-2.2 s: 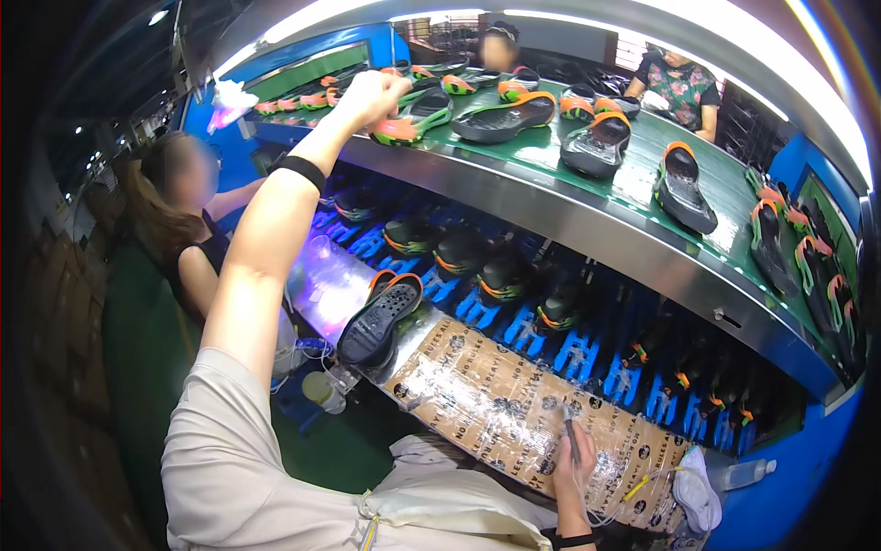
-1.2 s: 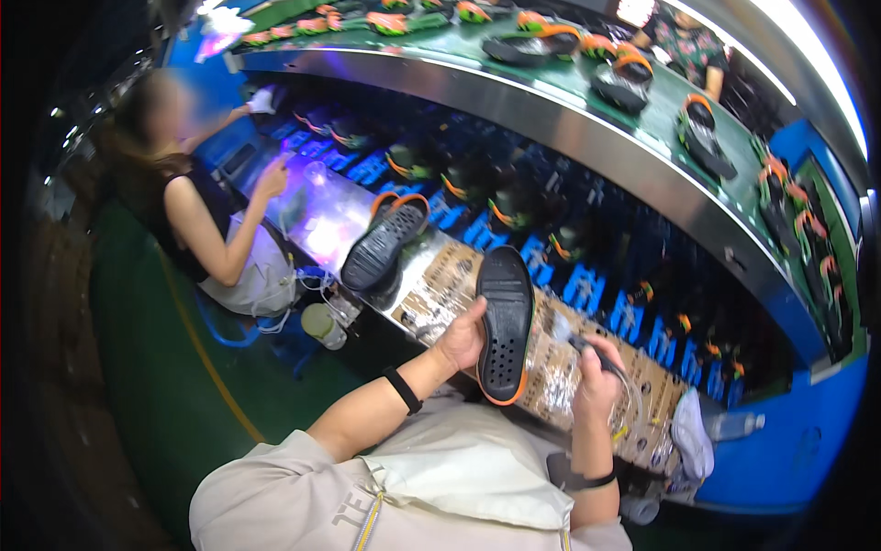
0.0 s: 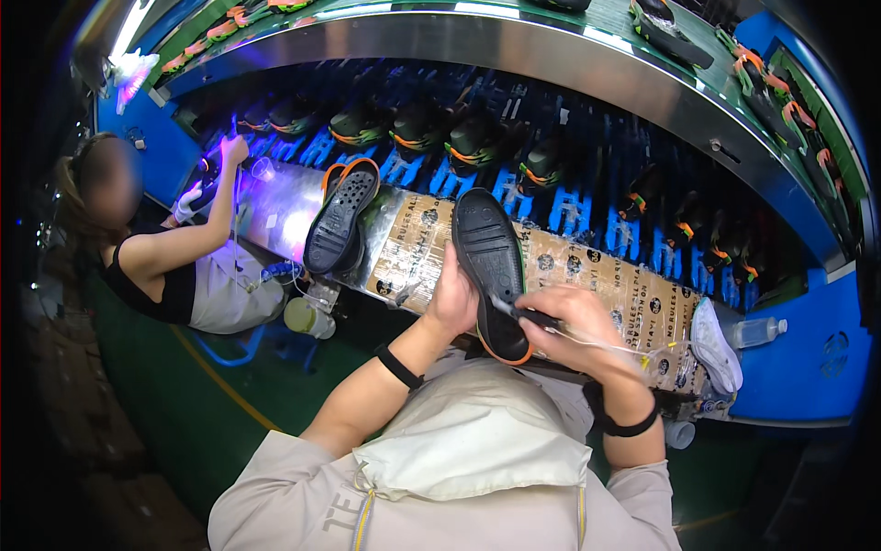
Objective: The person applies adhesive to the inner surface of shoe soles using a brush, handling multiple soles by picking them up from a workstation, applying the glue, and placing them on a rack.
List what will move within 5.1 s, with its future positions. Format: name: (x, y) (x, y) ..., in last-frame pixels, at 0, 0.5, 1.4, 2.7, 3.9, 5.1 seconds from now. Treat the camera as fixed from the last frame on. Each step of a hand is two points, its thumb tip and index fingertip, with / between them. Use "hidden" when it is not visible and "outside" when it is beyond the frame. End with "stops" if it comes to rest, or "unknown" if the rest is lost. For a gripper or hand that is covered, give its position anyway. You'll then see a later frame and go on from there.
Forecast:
glue brush with feed tube: (534, 317) (534, 271) (525, 304) (538, 309) (552, 234) (522, 251)
black sole with orange heel: (491, 275) (494, 287) (438, 216) (556, 234) (492, 271) (496, 256)
left hand: (449, 240)/(501, 231) (447, 247)/(505, 242) (387, 185)/(473, 170) (604, 177)/(580, 223) (458, 275)/(507, 274) (453, 258)/(506, 248)
right hand: (529, 323)/(521, 303) (523, 280)/(516, 258) (506, 322)/(499, 292) (532, 327)/(516, 302) (539, 232)/(539, 225) (510, 254)/(508, 232)

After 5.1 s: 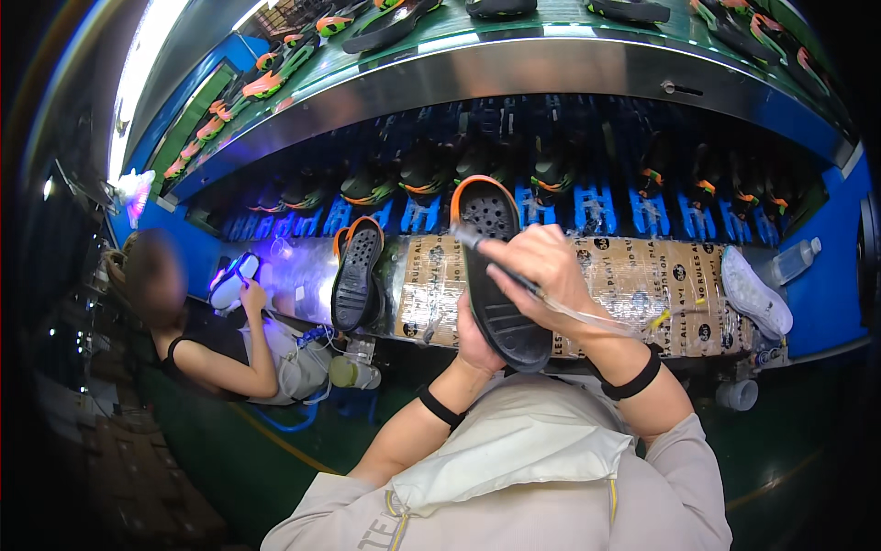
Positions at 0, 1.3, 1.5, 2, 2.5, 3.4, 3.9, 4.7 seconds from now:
glue brush with feed tube: (507, 264) (519, 319) (523, 358) (550, 306) (542, 336) (555, 331) (610, 235) (541, 352)
black sole with orange heel: (498, 273) (434, 231) (433, 225) (457, 210) (508, 209) (544, 243) (532, 278) (505, 277)
left hand: (458, 285)/(507, 262) (398, 255)/(468, 224) (385, 245)/(478, 221) (402, 229)/(489, 211) (440, 218)/(509, 213) (492, 217)/(519, 222) (483, 259)/(524, 266) (462, 270)/(505, 265)
right hand: (497, 271)/(487, 251) (509, 342)/(493, 317) (522, 370)/(498, 350) (539, 317)/(524, 296) (536, 355)/(515, 336) (551, 349)/(526, 331) (599, 243)/(593, 230) (539, 344)/(522, 321)

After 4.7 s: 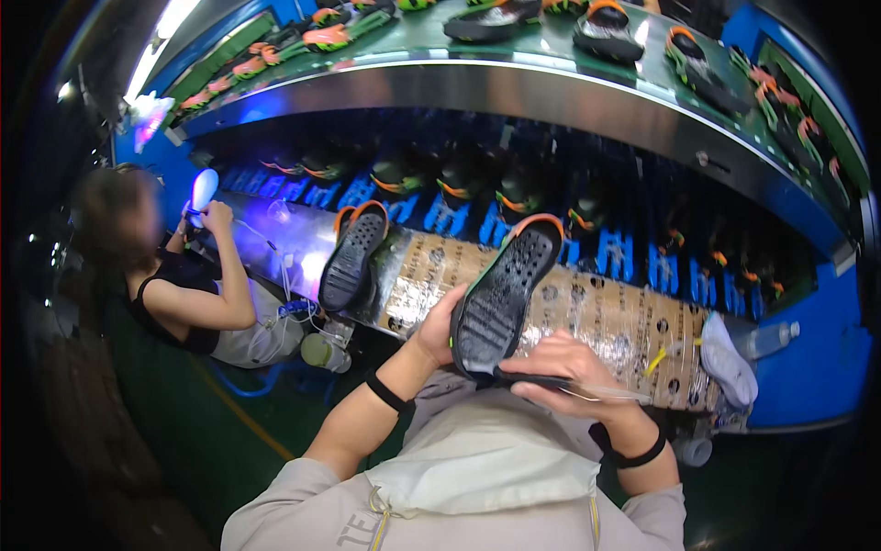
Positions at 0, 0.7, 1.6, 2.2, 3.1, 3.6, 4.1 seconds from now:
glue brush with feed tube: (530, 379) (567, 330) (572, 336) (585, 327) (536, 275) (525, 273) (536, 312)
black sole with orange heel: (505, 296) (391, 9) (391, 9) (391, 9) hidden hidden hidden
black sole with orange heel: hidden (338, 21) (344, 22) (310, 60) (498, 308) (500, 312) (485, 295)
left hand: (463, 279)/(507, 284) (327, 57)/(333, 50) (326, 43)/(336, 26) (316, 61)/(312, 58) (452, 273)/(508, 272) (458, 275)/(509, 268) (442, 260)/(496, 251)
right hand: (529, 371)/(519, 345) (560, 341)/(566, 318) (563, 345)/(568, 322) (579, 332)/(583, 317) (522, 274)/(521, 260) (508, 271)/(509, 256) (518, 318)/(513, 296)

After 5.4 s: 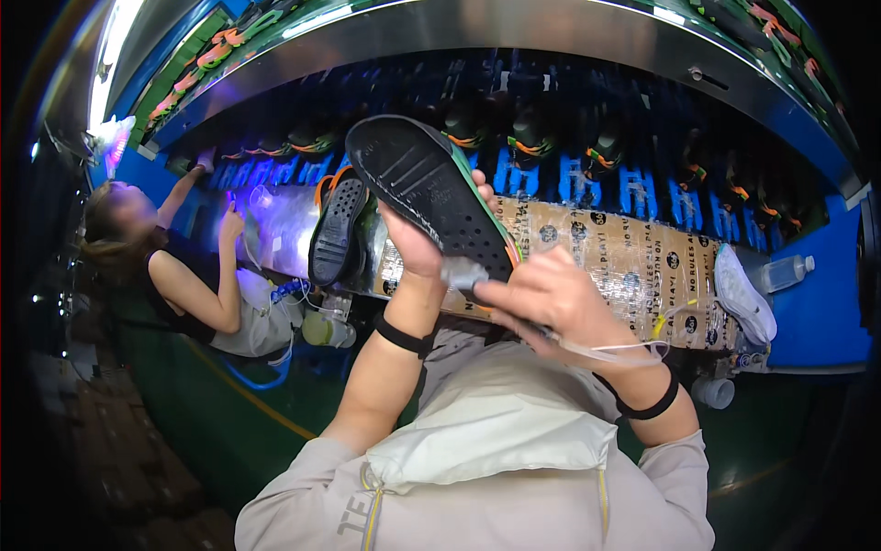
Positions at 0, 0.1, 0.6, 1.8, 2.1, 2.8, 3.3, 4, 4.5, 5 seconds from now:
glue brush with feed tube: (512, 306) (514, 319) (537, 302) (597, 245) (564, 245) (525, 286) (532, 203) (502, 252) (503, 262) (511, 314)
black sole with orange heel: (431, 204) (425, 200) (457, 166) (441, 240) (474, 269) (496, 243) (496, 248) (486, 235) (466, 225) (430, 200)
left hand: (376, 183)/(464, 166) (355, 182)/(459, 150) (368, 135)/(491, 116) (369, 216)/(428, 207) (442, 272)/(492, 268) (461, 249)/(514, 239) (457, 250)/(514, 238) (443, 247)/(495, 227) (423, 236)/(477, 218) (385, 216)/(473, 195)
right hand: (498, 325)/(484, 301) (506, 329)/(490, 302) (522, 313)/(500, 288) (584, 252)/(579, 235) (550, 247)/(547, 236) (509, 290)/(510, 283) (514, 224)/(512, 196) (496, 264)/(485, 241) (494, 289)/(481, 267) (497, 337)/(477, 315)

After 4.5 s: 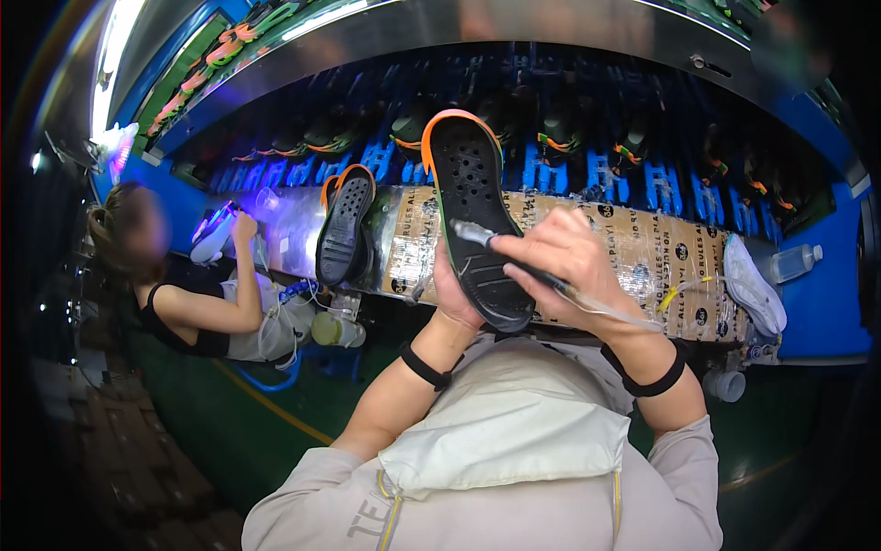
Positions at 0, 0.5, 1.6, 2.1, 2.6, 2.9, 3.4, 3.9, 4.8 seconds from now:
glue brush with feed tube: (516, 256) (525, 310) (517, 321) (546, 326) (554, 311) (555, 331) (629, 179) (552, 251) (585, 258)
black sole with orange heel: (476, 220) (440, 195) (432, 178) (492, 166) (559, 194) (556, 212) (532, 250) (504, 240) (379, 226)
left hand: (433, 232)/(488, 213) (395, 212)/(484, 189) (379, 204)/(482, 171) (424, 171)/(522, 170) (495, 174)/(539, 184) (505, 180)/(537, 192) (488, 227)/(546, 241) (461, 228)/(515, 229) (402, 267)/(350, 233)
right hand: (507, 285)/(494, 262) (511, 333)/(491, 311) (506, 328)/(492, 302) (537, 342)/(521, 312) (549, 329)/(525, 308) (545, 335)/(520, 315) (609, 193)/(606, 174) (539, 285)/(529, 252) (582, 265)/(579, 245)

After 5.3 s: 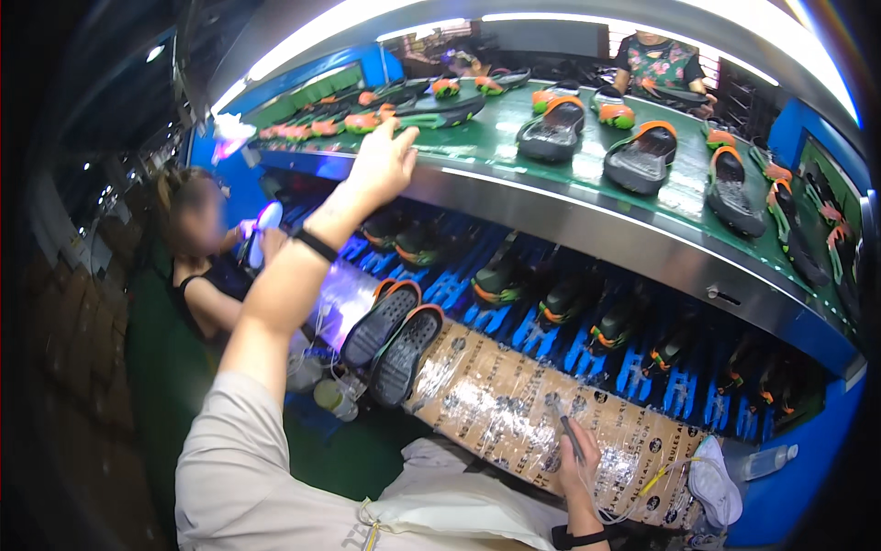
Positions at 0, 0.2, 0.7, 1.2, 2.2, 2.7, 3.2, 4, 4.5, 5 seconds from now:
glue brush with feed tube: (571, 437) (565, 432) (563, 433) (577, 421) (524, 388) (494, 409) (487, 393) (476, 412) (447, 443) (470, 435)
black sole with orange heel: (436, 113) (436, 113) (402, 130) (428, 266) (493, 415) (491, 405) (485, 413) (448, 377) (425, 333) (497, 334)
left hand: (411, 157)/(413, 132) (397, 125)/(407, 103) (395, 118)/(376, 116) (426, 259)/(437, 246) (460, 375)/(511, 382) (460, 371)/(507, 375) (452, 371)/(505, 378) (417, 338)/(478, 347) (388, 299)/(460, 307) (464, 277)/(523, 293)
right hand: (563, 441)/(571, 424) (557, 440)/(566, 422) (556, 439)/(564, 420) (566, 422)/(568, 410) (512, 385)/(515, 372) (485, 409)/(488, 395) (481, 398)/(484, 378) (466, 418)/(468, 399) (439, 457)/(431, 432) (462, 445)/(450, 421)

